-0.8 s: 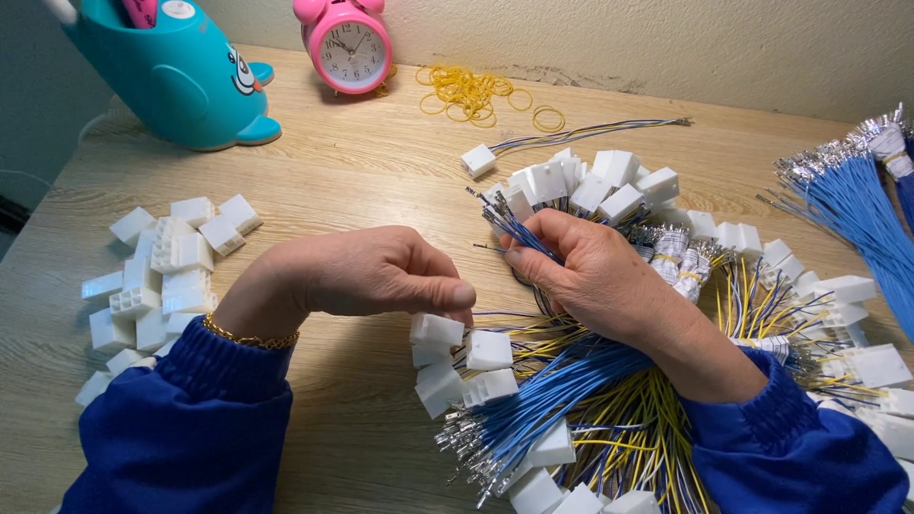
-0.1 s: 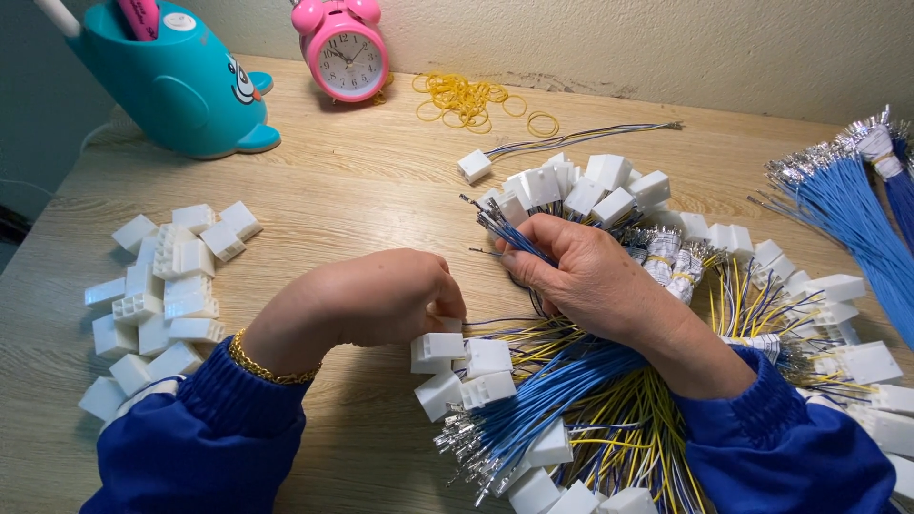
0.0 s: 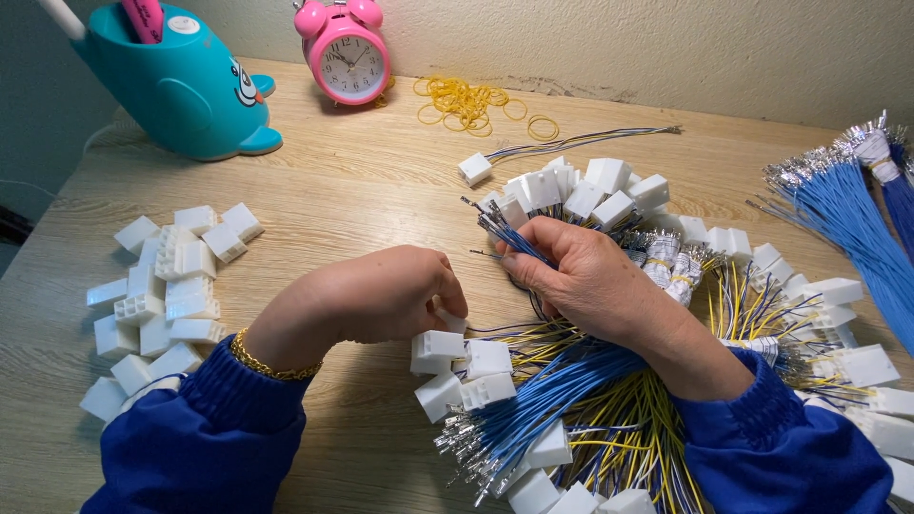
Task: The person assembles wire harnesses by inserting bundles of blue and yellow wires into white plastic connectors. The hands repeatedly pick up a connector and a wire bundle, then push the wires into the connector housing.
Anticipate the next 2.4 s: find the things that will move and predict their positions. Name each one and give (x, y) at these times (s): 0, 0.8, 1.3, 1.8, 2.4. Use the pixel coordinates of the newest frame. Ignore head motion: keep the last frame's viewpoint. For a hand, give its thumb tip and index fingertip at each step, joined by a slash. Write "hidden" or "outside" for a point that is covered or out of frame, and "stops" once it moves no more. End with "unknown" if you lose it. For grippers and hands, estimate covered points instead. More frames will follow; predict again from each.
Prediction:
white plastic connector with wires: (451, 320) (470, 259) (472, 253) (473, 252) (478, 247)
left hand: (446, 329)/(457, 319) (459, 262)/(477, 232) (462, 259)/(481, 220) (463, 259)/(480, 219) (471, 259)/(483, 213)
right hand: (509, 263)/(504, 267) (519, 274)/(517, 271) (519, 265)/(521, 268) stops

